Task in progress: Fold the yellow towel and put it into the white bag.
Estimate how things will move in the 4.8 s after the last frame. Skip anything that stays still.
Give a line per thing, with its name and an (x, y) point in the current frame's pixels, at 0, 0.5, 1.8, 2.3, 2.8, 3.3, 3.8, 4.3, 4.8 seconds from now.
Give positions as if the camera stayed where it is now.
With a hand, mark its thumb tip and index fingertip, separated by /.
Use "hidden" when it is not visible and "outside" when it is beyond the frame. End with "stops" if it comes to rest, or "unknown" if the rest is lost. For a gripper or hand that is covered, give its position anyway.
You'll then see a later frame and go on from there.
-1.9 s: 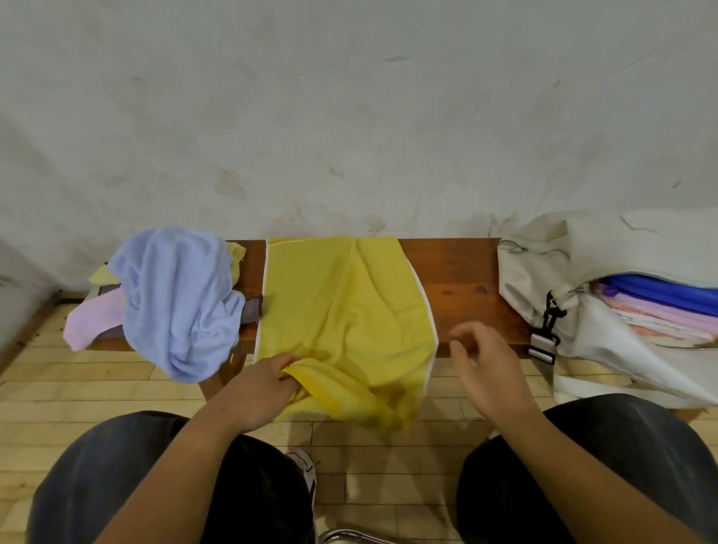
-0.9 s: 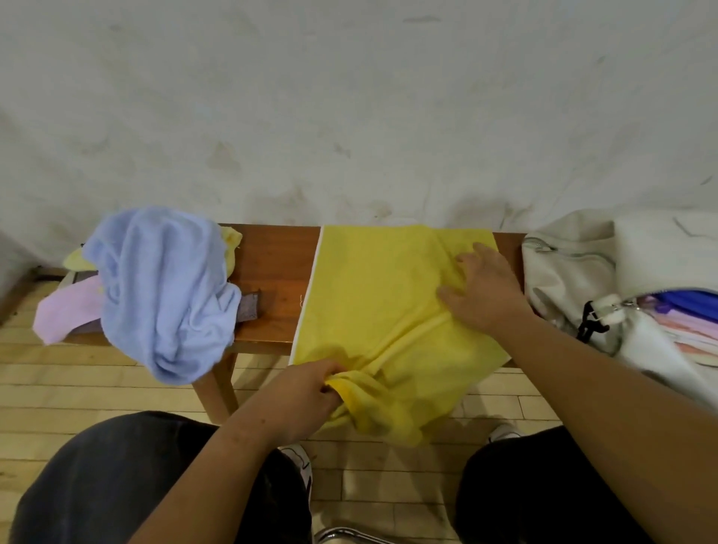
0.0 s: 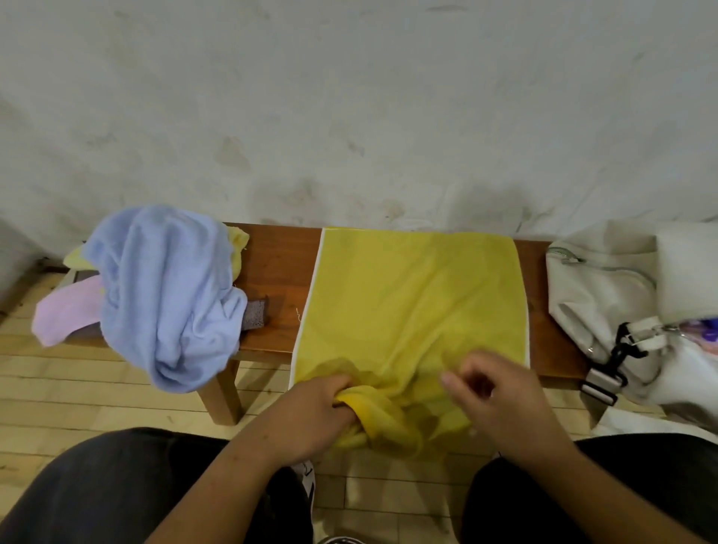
yellow towel with white edging: (409, 331) (424, 351) (424, 350) (430, 355) (411, 382) (427, 346) (421, 338) (416, 331) (415, 328)
left hand: (367, 393)/(359, 407) (403, 405)/(419, 411) (365, 373)/(375, 375) (330, 341)/(342, 352) (340, 428)/(325, 436) (324, 292)/(328, 314) (344, 313)/(342, 326) (324, 258)/(328, 259) (326, 250)/(313, 238)
right hand: (437, 381)/(459, 392) (381, 479)/(426, 417) (528, 428)/(508, 397) (576, 376)/(547, 379) (490, 446)/(474, 457) (527, 323)/(506, 336) (522, 328)/(544, 355) (500, 256)/(495, 257) (497, 251)/(501, 250)

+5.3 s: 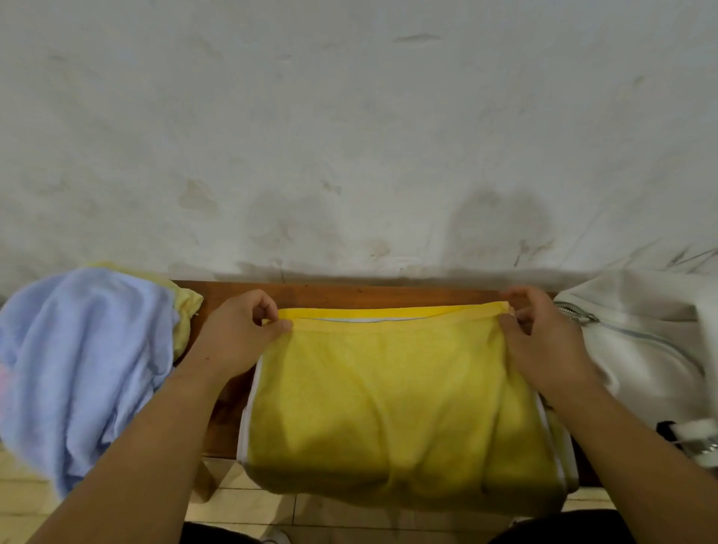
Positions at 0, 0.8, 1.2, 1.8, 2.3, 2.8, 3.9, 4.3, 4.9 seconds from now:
yellow towel with white edging: (402, 406) (398, 405) (401, 406) (401, 406) (400, 401) (394, 411) (400, 336) (400, 241) (376, 453)
left hand: (290, 320)/(276, 319) (288, 310)/(278, 317) (292, 301)/(278, 314) (288, 303)/(284, 306) (278, 288)/(280, 291) (243, 317)/(249, 310) (1, 96)/(48, 133) outside (181, 524)/(173, 542)
right hand: (503, 314)/(498, 302) (500, 304)/(503, 310) (501, 307)/(501, 313) (509, 307)/(503, 303) (512, 299)/(506, 302) (540, 301)/(526, 304) outside outside (601, 494)/(592, 514)

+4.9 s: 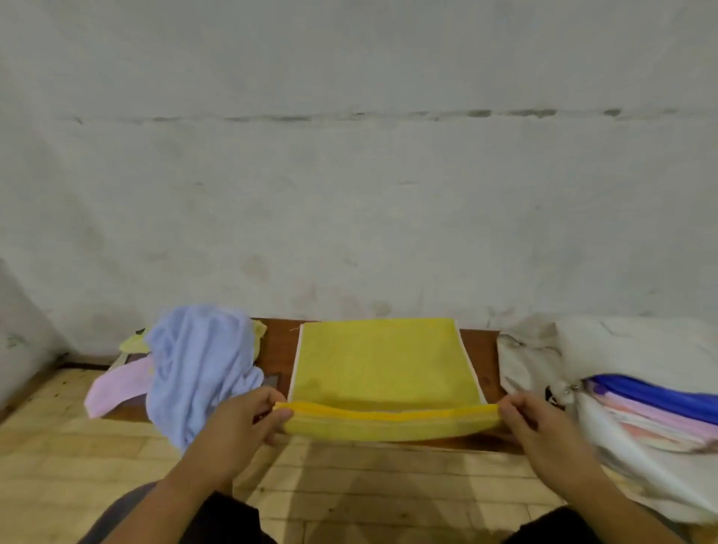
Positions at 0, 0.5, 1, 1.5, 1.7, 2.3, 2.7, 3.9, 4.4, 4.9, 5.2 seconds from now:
yellow towel with white edging: (387, 381) (392, 403) (387, 377) (385, 381) (383, 380) (382, 372) (386, 376) (400, 365) (370, 365) (365, 370) (364, 370)
left hand: (288, 412)/(284, 422) (292, 407)/(285, 419) (303, 328)/(300, 335) (309, 335)/(306, 340) (308, 335)/(303, 339) (357, 371)/(345, 342) (325, 348)/(322, 342) (366, 352)/(375, 346) (338, 348)/(331, 348) (331, 350)/(326, 343) (330, 355)/(324, 348)
right hand: (502, 407)/(497, 416) (500, 406)/(500, 416) (459, 328)/(458, 333) (450, 332)/(450, 336) (448, 332)/(451, 336) (419, 365)/(428, 339) (478, 384)/(500, 383) (468, 326)/(473, 327) (342, 402)/(336, 391) (378, 361)/(397, 338) (381, 355)/(413, 338)

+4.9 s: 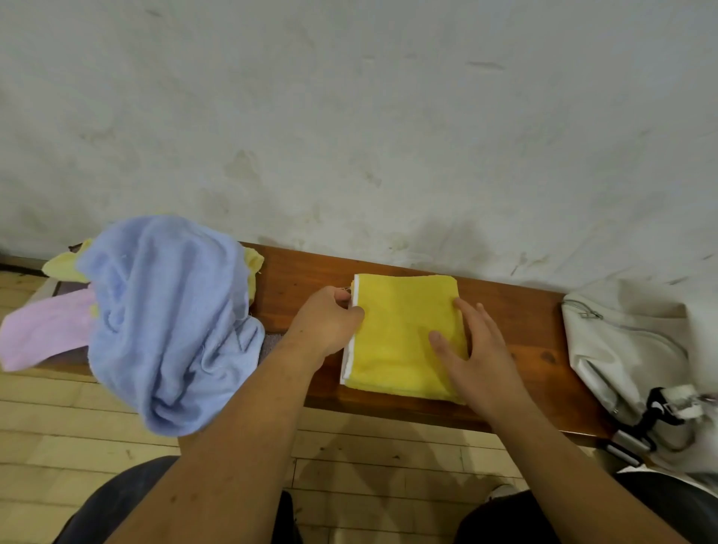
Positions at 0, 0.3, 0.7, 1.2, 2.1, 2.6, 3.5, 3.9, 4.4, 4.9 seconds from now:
yellow towel with white edging: (406, 337) (402, 335) (411, 340) (498, 379) outside outside outside outside outside (701, 368)
left hand: (359, 304)/(348, 290) (356, 310)/(346, 297) (367, 318)/(353, 299) (507, 346)/(493, 337) outside outside outside outside outside outside
right hand: (431, 330)/(453, 297) (434, 321)/(471, 297) (442, 322)/(441, 321) (615, 376)/(591, 355) outside outside outside outside outside outside

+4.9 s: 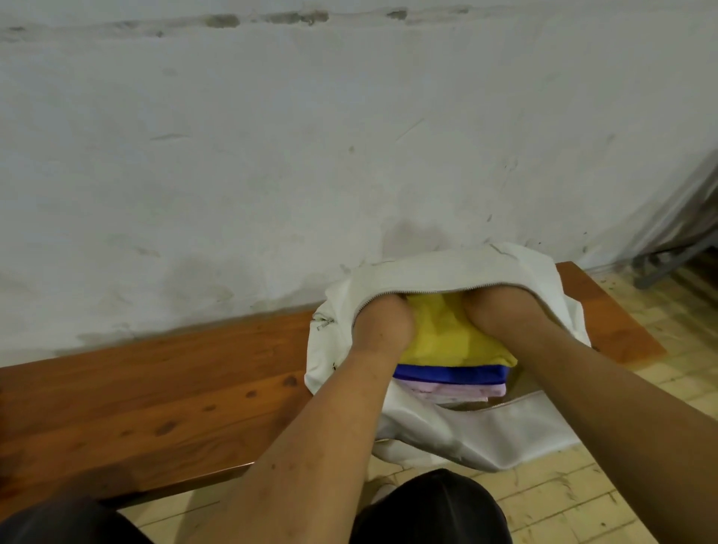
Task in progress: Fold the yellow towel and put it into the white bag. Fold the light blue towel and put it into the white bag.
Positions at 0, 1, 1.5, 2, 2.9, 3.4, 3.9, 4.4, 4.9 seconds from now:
yellow towel with white edging: (449, 333) (452, 364) (437, 351) stops
light blue towel: outside outside outside outside outside (105, 447) (183, 426) (202, 394) (207, 389)
left hand: (389, 300)/(391, 294) (429, 350)/(427, 346) (310, 456)/(327, 413) outside (51, 477)/(49, 480) (75, 474)/(40, 439) (176, 382)/(176, 389) (142, 422)/(118, 388) (139, 392)/(155, 377)
right hand: (472, 291)/(473, 290) (448, 332)/(460, 351) (358, 449)/(355, 430) (114, 495)/(110, 473) (73, 538)/(107, 426) (222, 398)/(228, 395) (252, 500)/(225, 527) (137, 476)/(143, 497) (164, 423)/(150, 448)

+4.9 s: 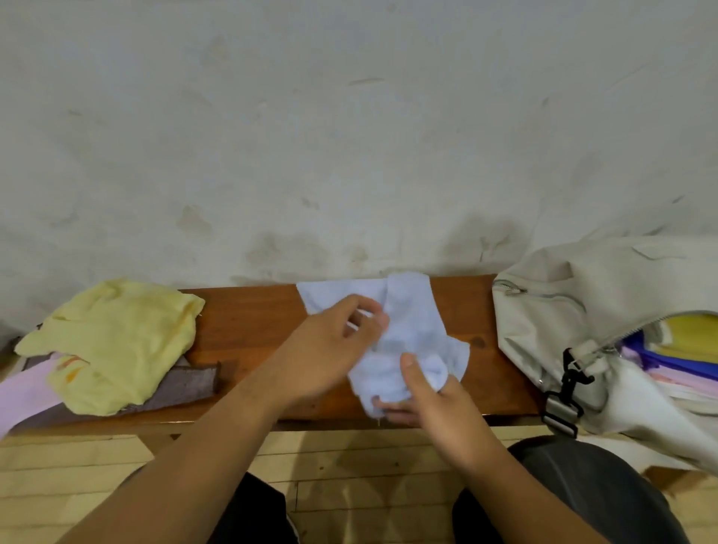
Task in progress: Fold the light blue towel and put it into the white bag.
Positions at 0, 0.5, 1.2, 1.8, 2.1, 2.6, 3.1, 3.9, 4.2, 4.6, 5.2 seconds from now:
light blue towel: (393, 334) (377, 344) (364, 350) (364, 362) (369, 371) (376, 362) (375, 343) (374, 361) stops
left hand: (387, 316)/(388, 307) (336, 423)/(338, 425) (286, 386)/(286, 378) (275, 380)/(299, 380) (294, 400)/(292, 364) (300, 359)/(297, 356) (344, 331)/(346, 293) (265, 360)/(278, 366) (251, 360)/(269, 365) (270, 367)/(272, 368) (270, 369)/(271, 377)
right hand: (401, 353)/(379, 375) (352, 421)/(341, 399) (388, 418)/(401, 414) (456, 396)/(446, 404) (423, 417)/(422, 371) (443, 370)/(455, 371) (405, 329)/(399, 323) (466, 346)/(464, 359) (483, 353)/(470, 361) (490, 340)/(473, 344) (483, 333)/(466, 342)

